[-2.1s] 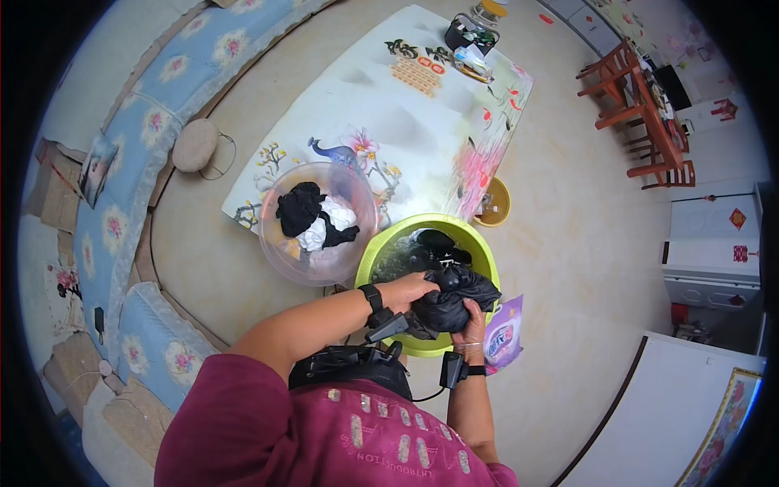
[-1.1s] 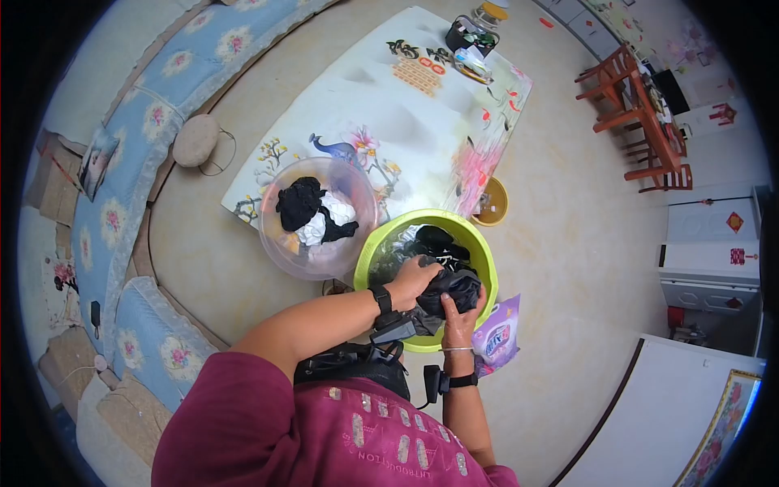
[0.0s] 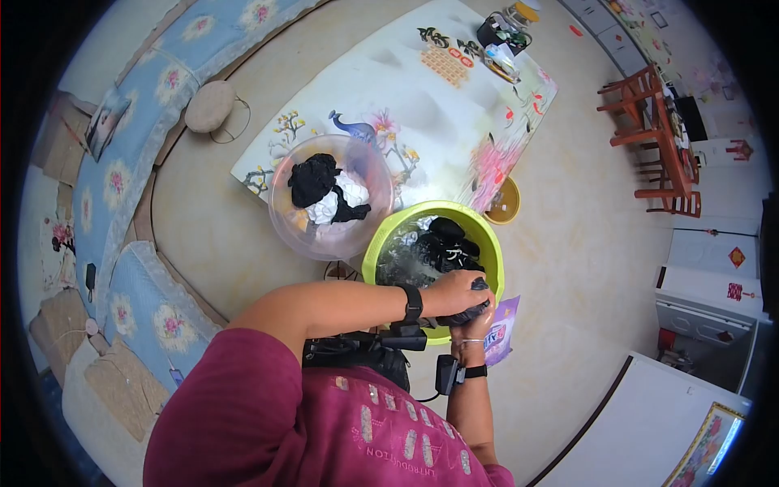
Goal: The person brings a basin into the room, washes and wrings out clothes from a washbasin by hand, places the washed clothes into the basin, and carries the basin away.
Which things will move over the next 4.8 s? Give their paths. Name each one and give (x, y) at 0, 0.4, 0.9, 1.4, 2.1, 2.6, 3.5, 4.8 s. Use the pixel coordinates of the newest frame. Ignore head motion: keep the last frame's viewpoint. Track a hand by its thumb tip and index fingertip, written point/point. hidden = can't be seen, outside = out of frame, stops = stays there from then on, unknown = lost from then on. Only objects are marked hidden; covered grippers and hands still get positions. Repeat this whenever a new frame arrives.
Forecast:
small black garment: (472, 307) (478, 305) (475, 317) (473, 303) (450, 297) (334, 210) (314, 221) (314, 221)
left hand: (487, 290)/(478, 286) (485, 316)/(483, 303) (482, 325)/(489, 313) (482, 313)/(485, 275) (462, 279)/(457, 272) (335, 184)/(321, 179) (314, 211)/(315, 208) (395, 307)/(405, 285)
right hand: (492, 287)/(475, 278) (505, 298)/(485, 274) (492, 304)/(477, 295) (498, 292)/(481, 283) (480, 280)/(456, 269) (460, 306)/(457, 305) (417, 312)/(422, 305) (417, 314)/(421, 288)

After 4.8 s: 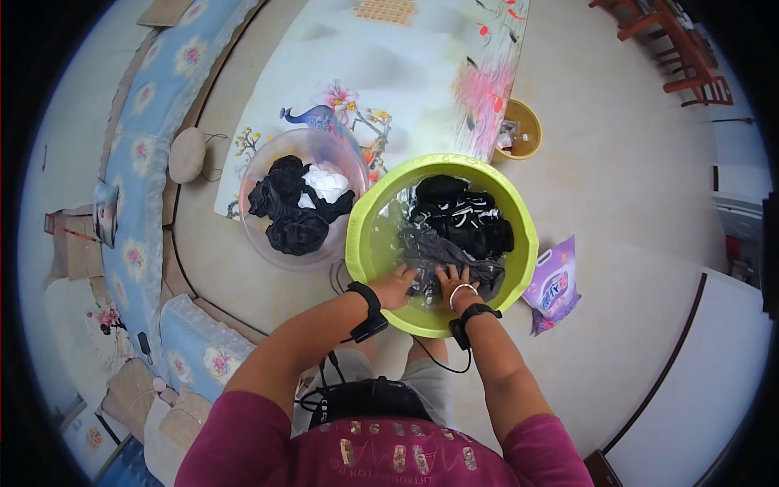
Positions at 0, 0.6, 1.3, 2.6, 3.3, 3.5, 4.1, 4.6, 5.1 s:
dark grey garment: (441, 262) (441, 273) (448, 292) (472, 316) (493, 447) (491, 421) (421, 254) (425, 256) (427, 271)
left hand: (406, 301)/(414, 270) (426, 297)/(412, 255) (427, 299)/(434, 292) (451, 341)/(459, 314) (382, 416)/(389, 409) (370, 397)/(394, 390) (416, 272)/(427, 242) (411, 263)/(414, 245) (384, 247)/(393, 230)
right hand: (438, 299)/(438, 267) (472, 273)/(465, 270) (480, 275)/(484, 247) (503, 326)/(516, 306) outside/(659, 479) (592, 464)/(623, 451) (442, 286)/(431, 255) (434, 270)/(430, 252) (465, 281)/(477, 272)

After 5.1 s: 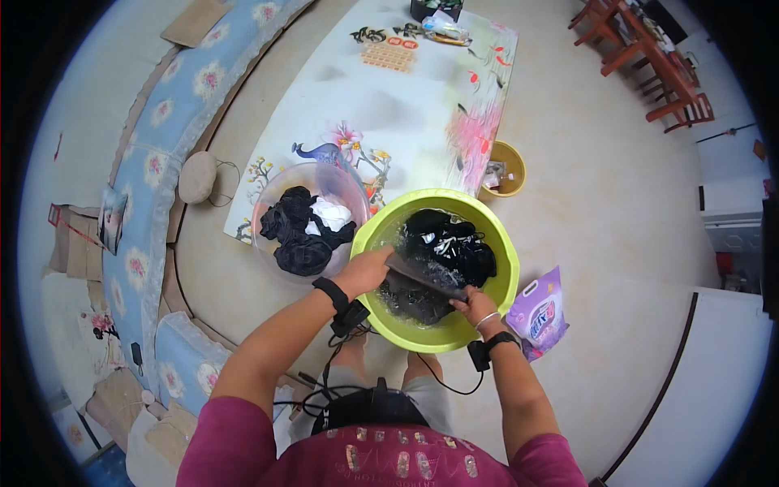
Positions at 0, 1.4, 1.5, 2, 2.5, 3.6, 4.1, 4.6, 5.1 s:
dark grey garment: (420, 290) (420, 282) (418, 280) (418, 283) (433, 300) (568, 353) (488, 286) (470, 292) (455, 321)
left hand: (383, 265)/(391, 251) (409, 293)/(426, 273) (409, 293)/(423, 272) (414, 284)/(415, 274) (407, 282)/(402, 275) (452, 289)/(464, 277) (470, 309)/(479, 282) (427, 304)/(436, 270) (438, 279)/(451, 290)
right hand: (454, 300)/(465, 293) (431, 302)/(422, 281) (432, 303)/(421, 282) (425, 291)/(423, 279) (460, 306)/(467, 288) (630, 480)/(649, 457) (471, 330)/(505, 311) (489, 314)/(498, 298) (468, 339)/(478, 320)

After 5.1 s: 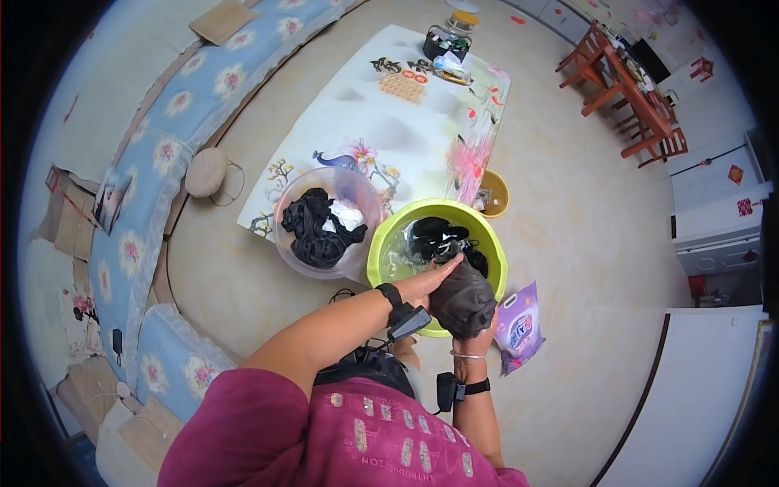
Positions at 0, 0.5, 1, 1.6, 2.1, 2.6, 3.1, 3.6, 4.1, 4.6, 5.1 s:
dark grey garment: (463, 298) (461, 278) (457, 290) (457, 296) (380, 233) (324, 211) stops
large black garment: (441, 241) (441, 241) (441, 241) (441, 241) (441, 241) (449, 248) (445, 257) (451, 259) (468, 279) (541, 246) (581, 232)
left hand: (458, 254)/(463, 269) (451, 242)/(448, 246) (465, 250)/(469, 262) (470, 255)/(469, 268) (371, 193)/(383, 208) (331, 211)/(314, 208) (348, 241)/(346, 239) (409, 267)/(403, 260) (417, 274)/(413, 254) (472, 211)/(474, 202) (536, 165)/(538, 146)
right hand: (482, 298)/(487, 286) (478, 311)/(500, 287) (488, 270)/(475, 265) (483, 271)/(464, 265) (480, 286)/(473, 289) (452, 275)/(457, 271) (417, 282)/(427, 282) (466, 294)/(465, 290) (515, 300)/(520, 295) (652, 292)/(654, 269) (687, 284)/(694, 271)

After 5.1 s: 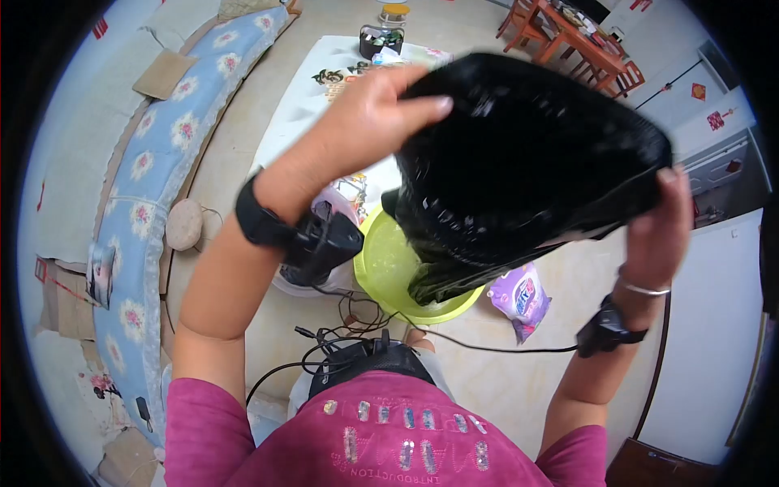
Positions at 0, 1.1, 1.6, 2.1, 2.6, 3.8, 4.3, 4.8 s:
large black garment: (517, 164) (420, 233) (427, 232) (457, 221) (541, 140) (420, 233) (424, 226) (365, 231)
left hand: (443, 113)/(445, 97) (399, 272)/(402, 263) (372, 247)/(377, 239) (402, 141)/(418, 131) unknown
right hand: (658, 185)/(662, 168) (418, 263)/(424, 242) (458, 268)/(456, 252) (566, 198)/(560, 180) unknown

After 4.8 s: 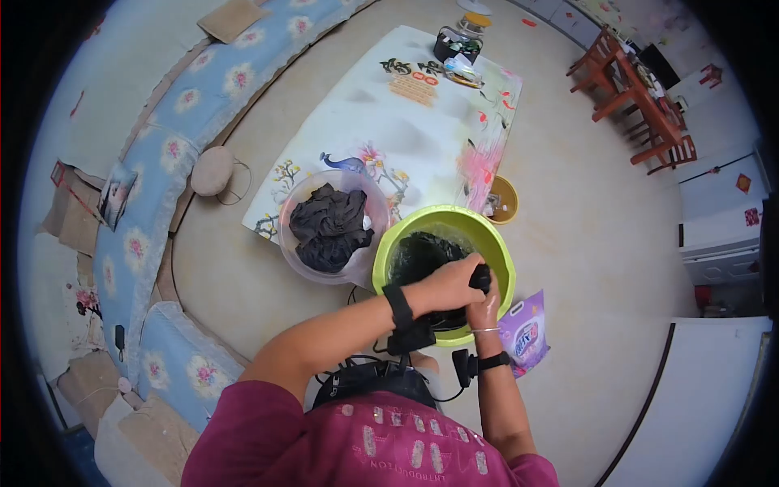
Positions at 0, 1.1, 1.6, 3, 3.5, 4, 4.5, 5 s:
large black garment: (436, 270) (532, 293) (443, 276) (458, 263) (452, 271) (441, 282) (446, 277) (490, 286)
left hand: (480, 292)/(485, 262) (446, 246)/(446, 235) (430, 292)/(442, 273) (454, 280)/(477, 267) (434, 293)/(448, 256) (434, 283)/(434, 268) (439, 276)/(438, 260) (408, 250)/(407, 230)
right hand: (463, 282)/(479, 264) (619, 291)/(622, 280) (459, 307)/(473, 277) (461, 284)/(477, 261) (465, 300)/(462, 277) (452, 291)/(446, 277) (459, 292)/(457, 275) (541, 296)/(544, 276)

